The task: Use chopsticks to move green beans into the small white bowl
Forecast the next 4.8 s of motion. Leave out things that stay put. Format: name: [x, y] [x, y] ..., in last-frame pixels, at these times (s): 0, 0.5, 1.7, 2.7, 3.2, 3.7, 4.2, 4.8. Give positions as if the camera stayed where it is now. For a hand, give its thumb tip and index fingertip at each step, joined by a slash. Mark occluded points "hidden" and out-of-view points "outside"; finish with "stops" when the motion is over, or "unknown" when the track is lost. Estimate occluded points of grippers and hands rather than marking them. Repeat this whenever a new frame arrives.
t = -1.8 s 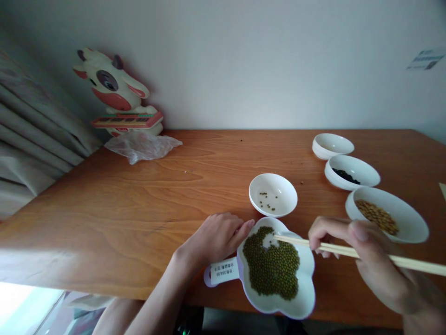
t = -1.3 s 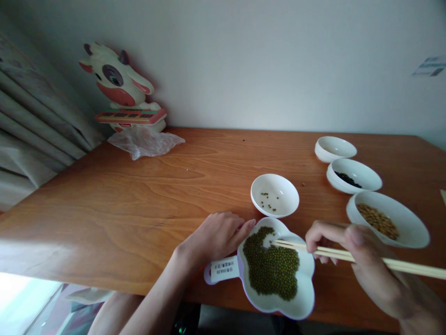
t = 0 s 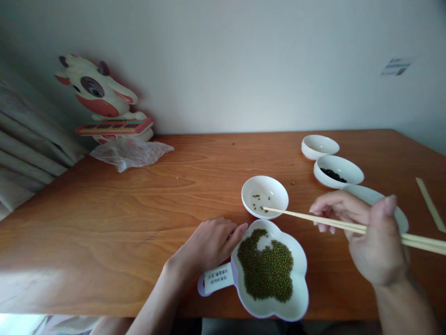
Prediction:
pair of wooden chopsticks: [354, 227] [364, 242] [328, 275] [330, 269] [330, 268] [341, 253] stops
right hand: [389, 197]/[314, 215] [347, 212]/[317, 243] [318, 257]/[299, 279] [323, 251]/[306, 275] [316, 247]/[303, 273] [358, 232]/[320, 259] [343, 237]/[313, 260] [343, 231]/[311, 257]

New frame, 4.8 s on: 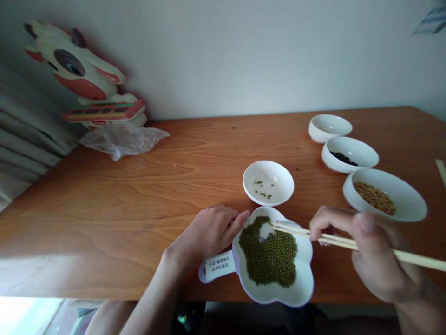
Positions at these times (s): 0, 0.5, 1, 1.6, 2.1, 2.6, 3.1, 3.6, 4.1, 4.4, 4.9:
pair of wooden chopsticks: [358, 246] [366, 230] [361, 268] [357, 263] [355, 268] [350, 266] [367, 227] [362, 267] [353, 265] [353, 265] [358, 255]
right hand: [362, 219]/[319, 246] outside/[333, 229] [355, 249]/[315, 270] [358, 246]/[314, 265] [350, 255]/[313, 270] [335, 247]/[307, 269] outside/[331, 226] [396, 256]/[326, 272] [341, 243]/[312, 267] [355, 249]/[316, 268] [431, 248]/[323, 262]

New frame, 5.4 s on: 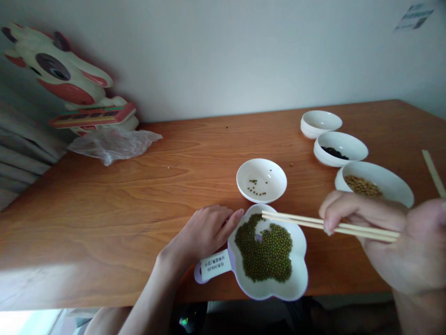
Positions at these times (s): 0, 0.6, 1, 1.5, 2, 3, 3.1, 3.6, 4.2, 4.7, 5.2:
pair of wooden chopsticks: [355, 231] [351, 260] [348, 257] [349, 250] [342, 253] [344, 257] [343, 259] [342, 259] [342, 259] [342, 257] [345, 255]
right hand: [444, 203]/[329, 234] [335, 238]/[306, 265] [335, 234]/[305, 263] [374, 233]/[314, 258] [322, 232]/[301, 256] [353, 244]/[311, 265] [351, 250]/[313, 269] [348, 247]/[308, 264] [346, 250]/[308, 265] [328, 242]/[302, 261] [343, 238]/[306, 260]

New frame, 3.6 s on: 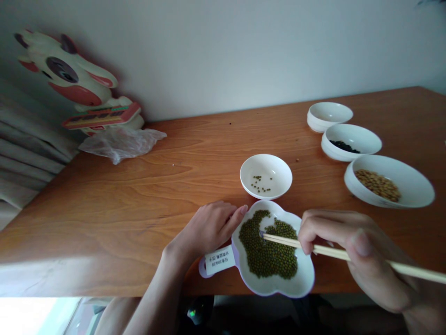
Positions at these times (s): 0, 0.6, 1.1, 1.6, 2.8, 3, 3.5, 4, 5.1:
pair of wooden chopsticks: [353, 257] [353, 257] [353, 256] [355, 253] [389, 229] [391, 207] [364, 258] [350, 261] [347, 262]
right hand: [360, 245]/[316, 262] [357, 248]/[315, 262] [337, 239]/[309, 258] [353, 236]/[313, 257] outside/[344, 237] outside/[334, 203] [436, 245]/[346, 265] [375, 258]/[319, 263] [341, 249]/[316, 268]

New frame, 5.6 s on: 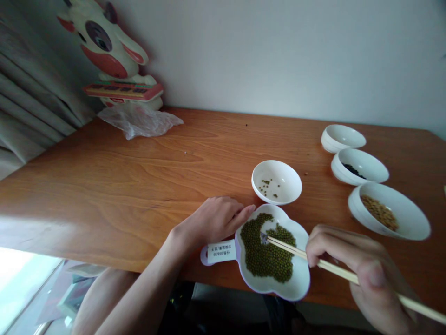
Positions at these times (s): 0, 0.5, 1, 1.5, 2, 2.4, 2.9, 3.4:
pair of wooden chopsticks: [355, 278] [354, 278] [357, 273] [351, 272] [352, 273] [374, 254] [373, 270] [368, 280]
right hand: [370, 269]/[320, 277] [364, 264]/[316, 276] [401, 276]/[322, 274] [359, 262]/[312, 269] [351, 258]/[310, 269] outside/[340, 253] [431, 273]/[337, 274] [367, 266]/[323, 281]

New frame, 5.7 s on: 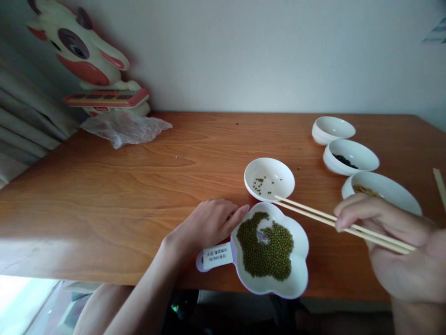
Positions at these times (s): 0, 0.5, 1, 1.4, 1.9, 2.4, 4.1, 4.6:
pair of wooden chopsticks: [362, 233] [360, 272] [351, 268] [355, 269] [361, 261] [349, 229] [334, 257] hidden
right hand: outside/[335, 232] [375, 264]/[321, 275] [364, 264]/[317, 273] [362, 259]/[320, 271] [423, 260]/[330, 270] outside/[338, 231] [393, 255]/[320, 266] unknown

